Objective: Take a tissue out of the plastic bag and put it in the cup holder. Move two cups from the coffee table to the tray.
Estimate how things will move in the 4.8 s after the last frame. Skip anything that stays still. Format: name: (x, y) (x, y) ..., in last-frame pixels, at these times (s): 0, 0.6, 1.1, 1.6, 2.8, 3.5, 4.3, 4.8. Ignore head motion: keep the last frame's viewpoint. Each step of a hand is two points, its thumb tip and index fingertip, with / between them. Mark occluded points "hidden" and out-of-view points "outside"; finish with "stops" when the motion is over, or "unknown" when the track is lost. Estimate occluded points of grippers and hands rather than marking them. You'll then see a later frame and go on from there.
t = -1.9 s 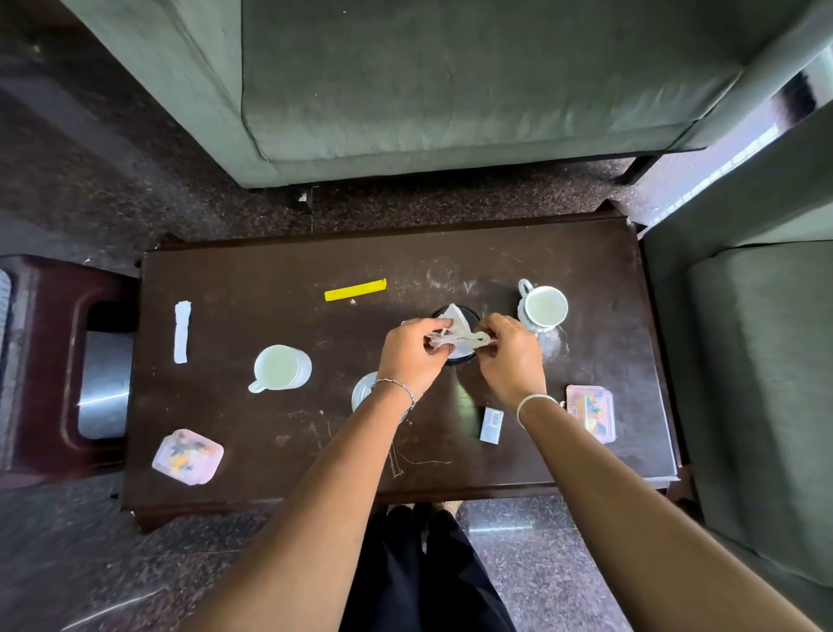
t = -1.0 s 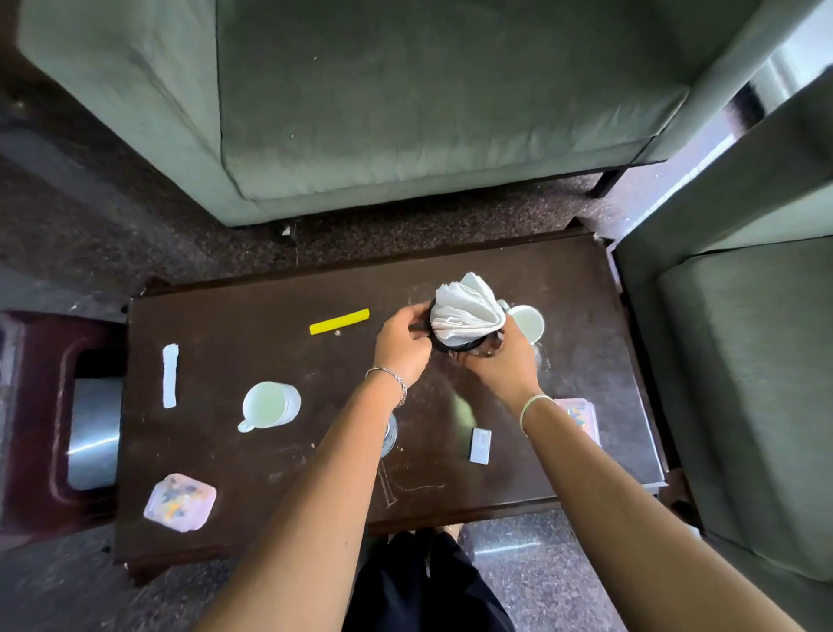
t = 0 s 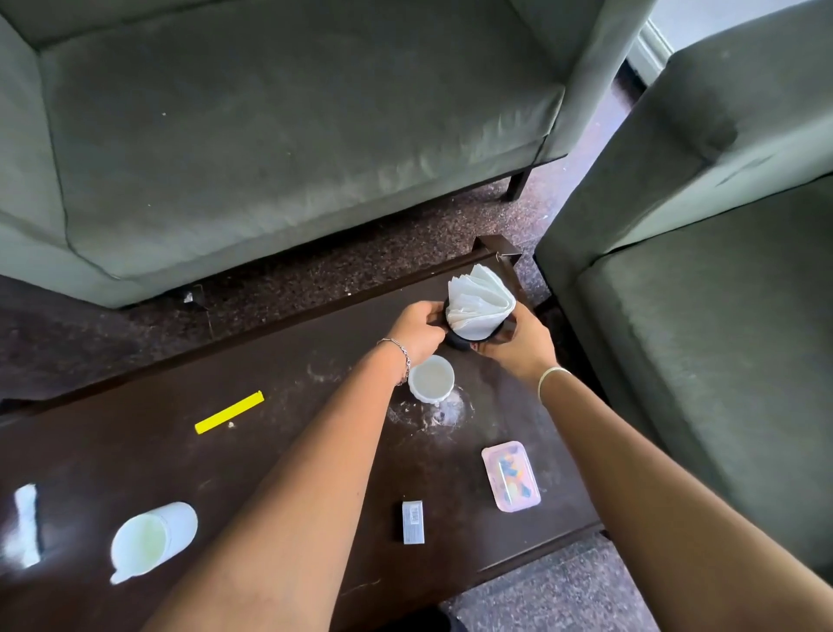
clear drinking glass: (243, 571) (243, 571) (243, 571) (262, 555) (274, 506) (283, 500) stops
white mug with pale green inside: (152, 539) (152, 539) (152, 539) (152, 539) (152, 539) (150, 540) (179, 465) (317, 399)
left hand: (443, 334)/(450, 311) (391, 346)/(397, 312) (201, 536)/(221, 495) (248, 593)/(252, 529) (206, 545)/(217, 503) (127, 567)/(128, 568) (148, 505)/(149, 495) (292, 436)/(292, 436)
right hand: (469, 345)/(489, 304) (471, 366)/(520, 323) (315, 564)/(341, 501) (258, 591)/(292, 510) (249, 557)/(295, 457) (174, 559)/(144, 500) (184, 509)/(160, 434) (392, 418)/(422, 349)

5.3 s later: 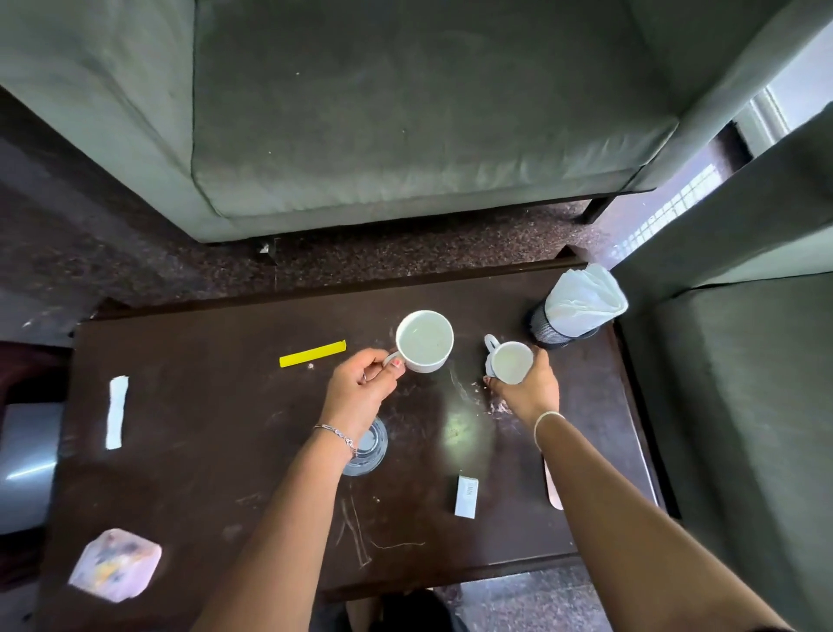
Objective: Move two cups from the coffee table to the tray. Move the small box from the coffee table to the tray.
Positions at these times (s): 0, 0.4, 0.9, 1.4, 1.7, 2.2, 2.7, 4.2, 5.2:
white mug with pale green inside: (424, 341) (388, 335) (55, 463) outside hidden hidden outside outside outside
white patterned mug: (510, 364) (495, 346) (250, 398) outside outside outside outside outside outside
left hand: (401, 365)/(400, 368) (365, 363)/(366, 367) (9, 527)/(18, 523) outside unknown
right hand: (486, 380)/(519, 352) (468, 357)/(502, 334) (198, 435)/(254, 380) outside outside outside outside outside (123, 480)/(131, 462)

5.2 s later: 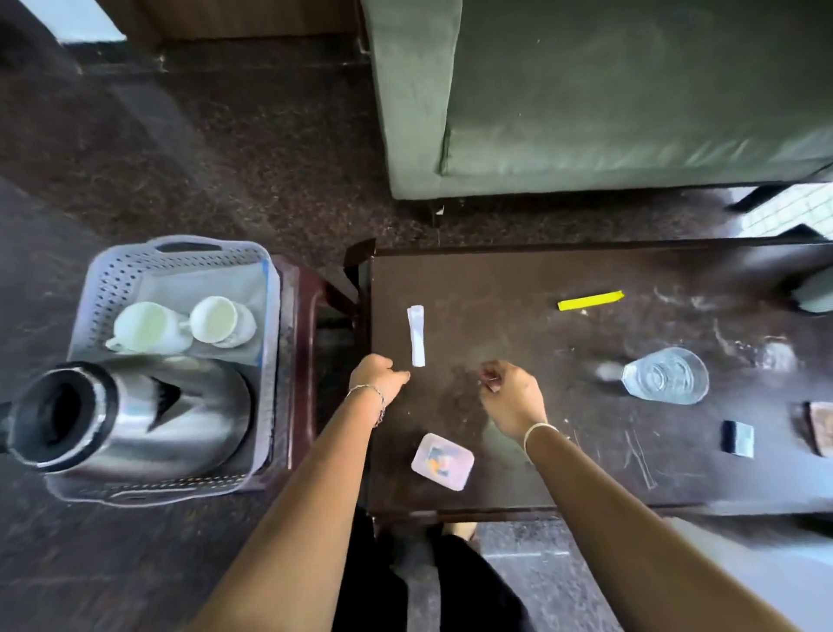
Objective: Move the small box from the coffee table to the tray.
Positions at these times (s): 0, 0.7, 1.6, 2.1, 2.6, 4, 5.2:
white sachet strips: (416, 335) (421, 327) (398, 410) (399, 412) (353, 338) (109, 301) (112, 296)
small pink plastic box: (442, 461) (442, 461) (442, 459) (439, 441) (417, 352) (164, 268) (154, 267)
left hand: (409, 375)/(399, 377) (426, 350)/(429, 348) (399, 423)/(400, 424) (400, 422)/(399, 424) (348, 347)/(352, 348) (96, 316)/(99, 314) (82, 311)/(101, 301)
right hand: (485, 387)/(477, 375) (440, 366)/(434, 345) (434, 480)/(460, 436) (437, 465)/(454, 435) (418, 356)/(416, 327) (224, 257)/(223, 252) (243, 266)/(237, 258)

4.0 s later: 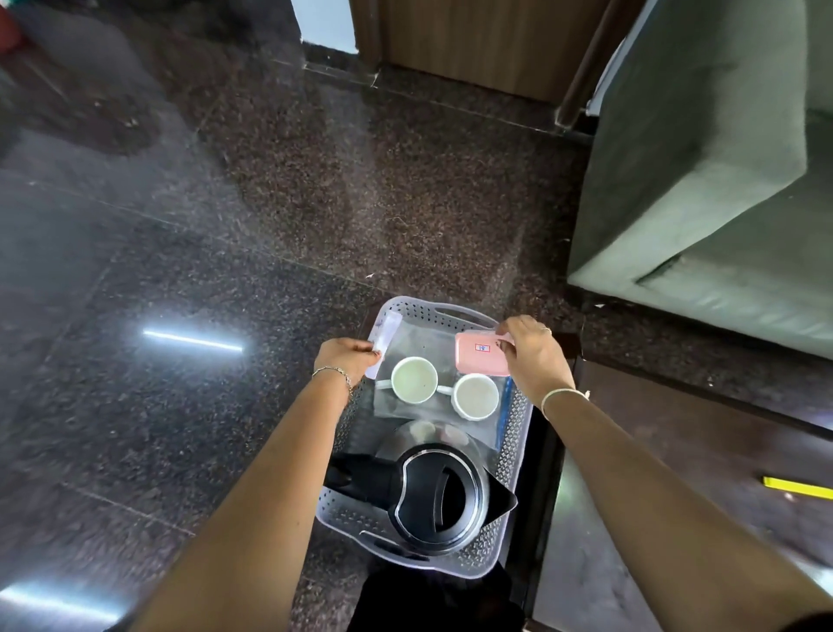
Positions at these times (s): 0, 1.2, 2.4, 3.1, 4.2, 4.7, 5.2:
left hand: (379, 357)/(374, 351) (373, 351)/(385, 344) outside outside outside outside outside
right hand: (507, 345)/(503, 337) (513, 354)/(505, 342) outside outside outside outside outside

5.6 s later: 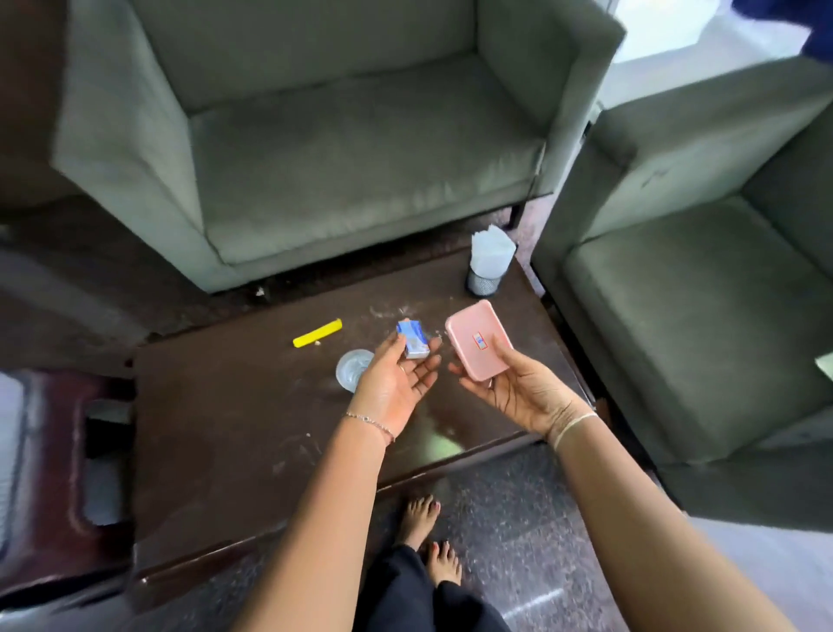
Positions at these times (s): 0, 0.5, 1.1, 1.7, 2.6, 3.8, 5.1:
small pink plastic box: (479, 340) (219, 366) outside outside outside outside outside
small blue and white box: (413, 337) (84, 427) outside outside outside outside outside
left hand: (404, 336)/(412, 327) (90, 425)/(110, 410) outside outside outside outside outside
right hand: (489, 337)/(464, 340) (232, 365)/(223, 365) outside outside outside outside outside

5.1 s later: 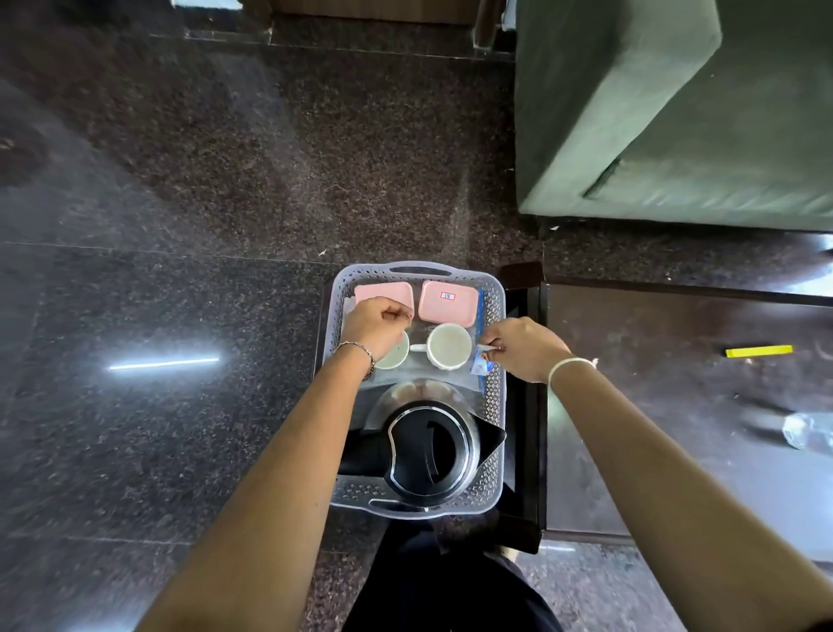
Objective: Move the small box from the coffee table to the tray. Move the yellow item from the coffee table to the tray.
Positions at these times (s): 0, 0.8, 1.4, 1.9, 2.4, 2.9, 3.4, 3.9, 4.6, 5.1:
yellow sachet strip: (759, 351) (759, 351) (759, 351) (759, 351) (759, 351) (748, 349) (785, 346) (711, 381) (483, 357) (497, 381)
left hand: (407, 322)/(414, 316) (429, 302)/(442, 301) (787, 359)/(808, 367) outside (765, 382)/(737, 358) (754, 370)/(720, 354) (775, 367)/(768, 353) (708, 395)/(701, 377) (412, 339)/(419, 339) (389, 360)/(391, 356)
right hand: (491, 352)/(481, 341) (529, 323)/(522, 321) outside outside (821, 367)/(809, 363) (786, 346)/(779, 337) outside/(832, 339) (769, 386)/(758, 375) (532, 357)/(534, 349) (515, 351)/(500, 349)

